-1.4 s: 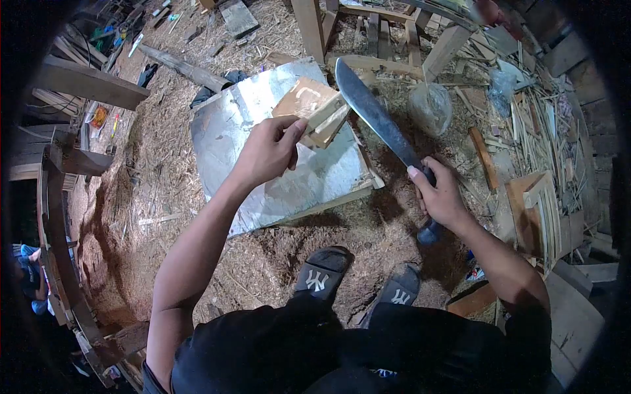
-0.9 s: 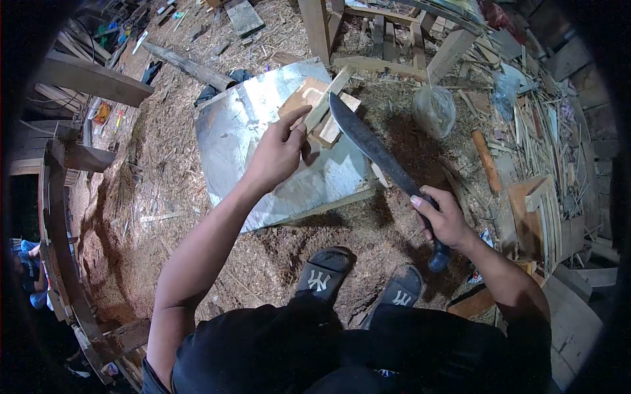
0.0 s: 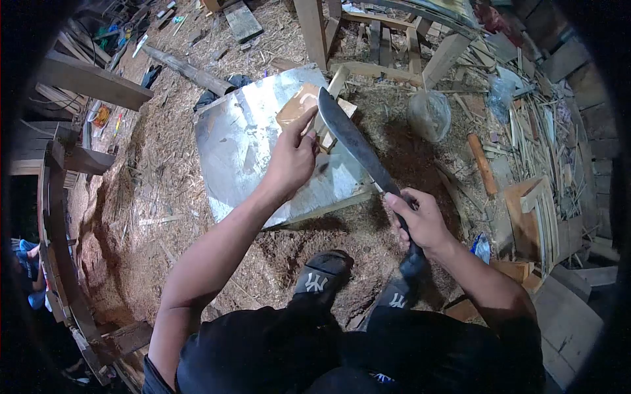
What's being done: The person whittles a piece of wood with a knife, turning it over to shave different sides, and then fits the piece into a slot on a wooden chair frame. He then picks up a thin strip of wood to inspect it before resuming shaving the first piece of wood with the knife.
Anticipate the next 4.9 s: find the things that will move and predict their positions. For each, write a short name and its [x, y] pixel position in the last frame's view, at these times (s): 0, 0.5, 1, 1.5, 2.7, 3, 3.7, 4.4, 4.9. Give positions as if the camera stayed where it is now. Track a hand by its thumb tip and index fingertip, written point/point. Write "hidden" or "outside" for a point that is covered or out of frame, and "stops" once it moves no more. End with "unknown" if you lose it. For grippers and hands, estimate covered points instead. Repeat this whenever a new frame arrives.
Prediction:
large knife with black handle: [369, 161] [365, 153] [379, 154] [412, 156] [391, 145] [403, 146] [417, 137] [424, 141] [419, 139]
pale wooden stick: [328, 98] [327, 103] [349, 84] [315, 119] [319, 122] [315, 117] [310, 121] [311, 125] [343, 109]
left hand: [315, 127]/[317, 107] [319, 126]/[316, 104] [340, 124]/[337, 97] [291, 130]/[299, 114] [291, 137]/[297, 124] [291, 135]/[298, 123] [271, 101]/[268, 98] [339, 67]/[339, 64] [290, 68]/[297, 69]
right hand: [390, 195]/[396, 209] [389, 190]/[380, 205] [400, 202]/[384, 225] [423, 200]/[413, 196] [433, 182]/[427, 151] [436, 195]/[443, 185] [437, 179]/[437, 177] [443, 182]/[441, 179] [442, 180]/[436, 173]

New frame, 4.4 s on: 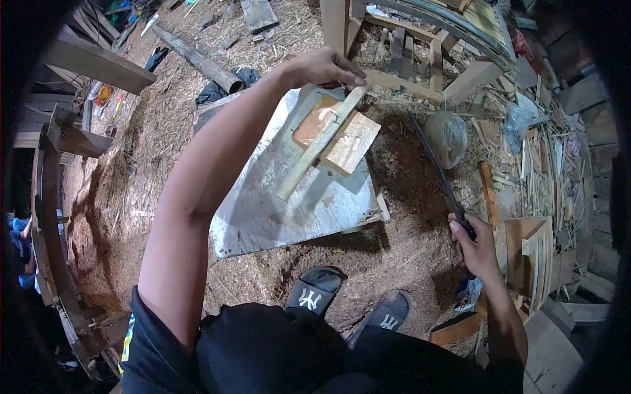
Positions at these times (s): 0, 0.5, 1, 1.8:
large knife with black handle: [441, 175] [436, 174] [398, 185] [399, 183]
pale wooden stick: [322, 140] [360, 129] [348, 139] [353, 136]
left hand: [362, 80]/[361, 75] [307, 75]/[314, 76] [287, 120]/[276, 128] [309, 129]/[291, 123]
right hand: [453, 222]/[451, 217] [453, 221]/[447, 212] [435, 244]/[431, 210] [435, 240]/[430, 208]

